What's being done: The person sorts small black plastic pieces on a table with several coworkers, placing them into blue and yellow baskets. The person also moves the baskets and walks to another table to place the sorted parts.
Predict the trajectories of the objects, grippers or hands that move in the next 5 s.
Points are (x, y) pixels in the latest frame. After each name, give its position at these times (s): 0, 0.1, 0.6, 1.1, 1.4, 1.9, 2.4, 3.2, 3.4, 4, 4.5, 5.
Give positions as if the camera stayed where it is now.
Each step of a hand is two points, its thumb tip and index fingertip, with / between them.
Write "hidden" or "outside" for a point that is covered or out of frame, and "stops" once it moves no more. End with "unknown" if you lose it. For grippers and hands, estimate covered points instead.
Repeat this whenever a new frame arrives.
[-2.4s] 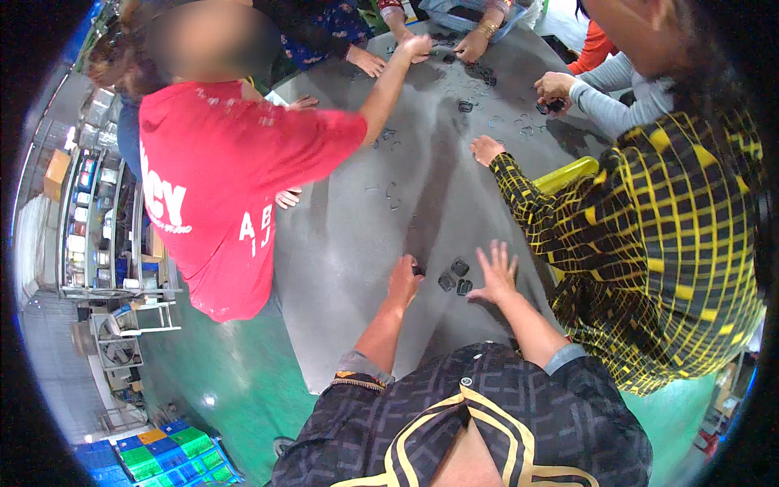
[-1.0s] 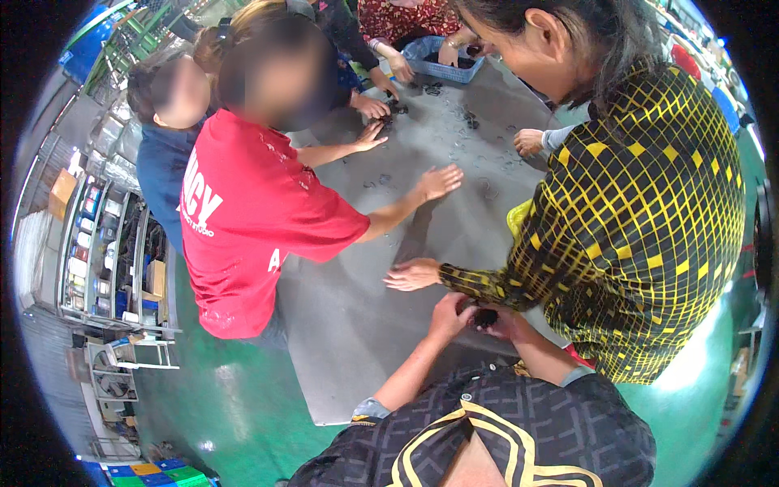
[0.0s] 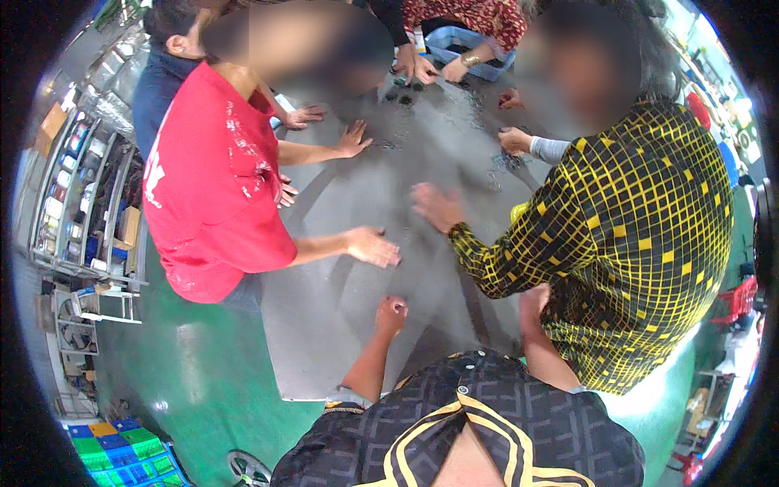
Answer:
left hand: (407, 308)/(404, 305) (409, 308)/(406, 304) (419, 315)/(414, 311) (414, 313)/(410, 309) (417, 318)/(413, 315) (412, 314)/(407, 311) (398, 309)/(396, 306) (393, 305)/(392, 302) stops
right hand: (528, 291)/(539, 280) (509, 288)/(523, 274) (508, 272)/(519, 261) (542, 264)/(552, 259) (503, 316)/(509, 298) (487, 352)/(488, 319) (475, 337)/(475, 306) (470, 327)/(473, 297) unknown

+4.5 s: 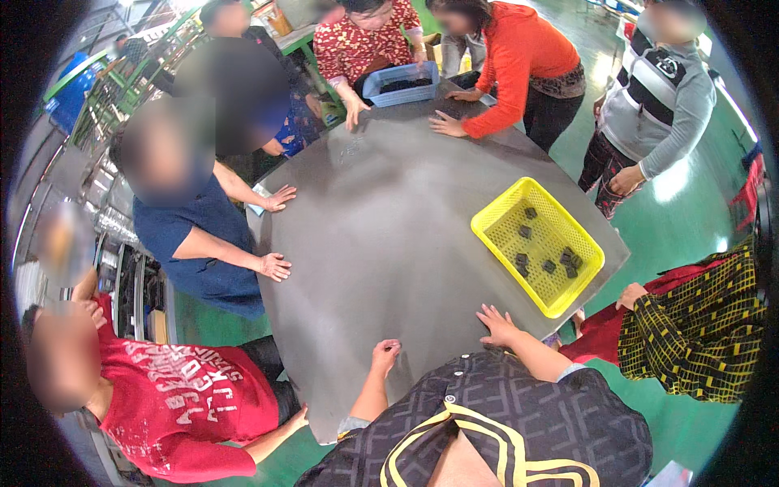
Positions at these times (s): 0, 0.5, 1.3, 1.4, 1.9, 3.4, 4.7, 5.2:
yellow plastic basket: (538, 246) (538, 246) (494, 243) (475, 251) (429, 199) (387, 124) (353, 355) (353, 350)
blue basket of black plastic pieces: (402, 84) (402, 84) (402, 84) (402, 84) (402, 84) (402, 84) (498, 254) (508, 281)
left hand: (399, 346)/(398, 343) (399, 345)/(398, 341) (413, 283)/(402, 274) (406, 271)/(400, 258) (368, 224)/(362, 215) (385, 165)/(353, 137) (327, 395)/(321, 383) (323, 388)/(307, 378)
right hand: (482, 345)/(477, 314) (491, 316)/(494, 294) (538, 292)/(542, 274) (530, 287)/(530, 267) (519, 258)/(537, 247) (508, 291)/(541, 259) (545, 291)/(557, 282) (551, 326)/(553, 319)

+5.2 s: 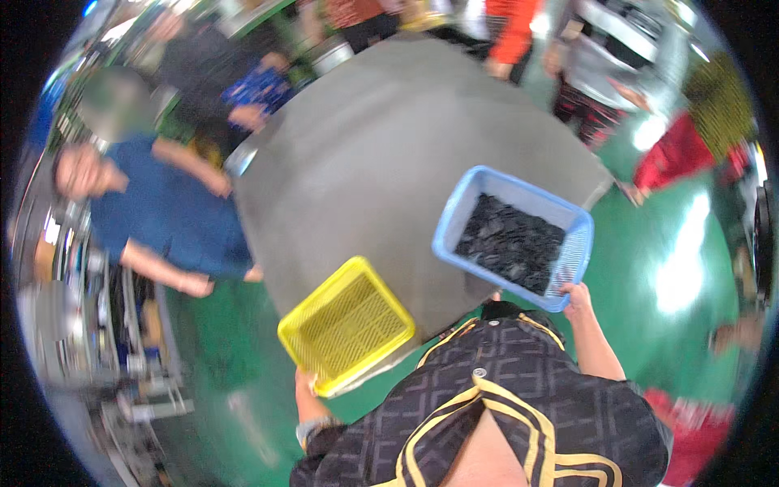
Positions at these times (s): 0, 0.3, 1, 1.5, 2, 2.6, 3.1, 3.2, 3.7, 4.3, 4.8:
yellow plastic basket: (347, 326) (352, 299) hidden hidden hidden hidden hidden hidden hidden hidden hidden
blue basket of black plastic pieces: (514, 239) (536, 253) (633, 266) (691, 263) (725, 251) (733, 215) (747, 201) (748, 197) hidden hidden hidden
left hand: (319, 371)/(302, 362) (324, 288)/(303, 278) (582, 268)/(579, 272) (658, 251)/(656, 255) (696, 243)/(695, 243) (715, 213)/(712, 212) (731, 198)/(730, 199) (732, 194)/(731, 196) (744, 178)/(743, 179) unknown
right hand: (561, 288)/(563, 280) (553, 319)/(557, 310) (621, 322)/(621, 317) (667, 311)/(667, 310) (710, 291)/(709, 290) (728, 247)/(727, 249) (746, 228)/(745, 230) (748, 222)/(747, 223) (756, 206)/(756, 207) (752, 236)/(750, 238) unknown

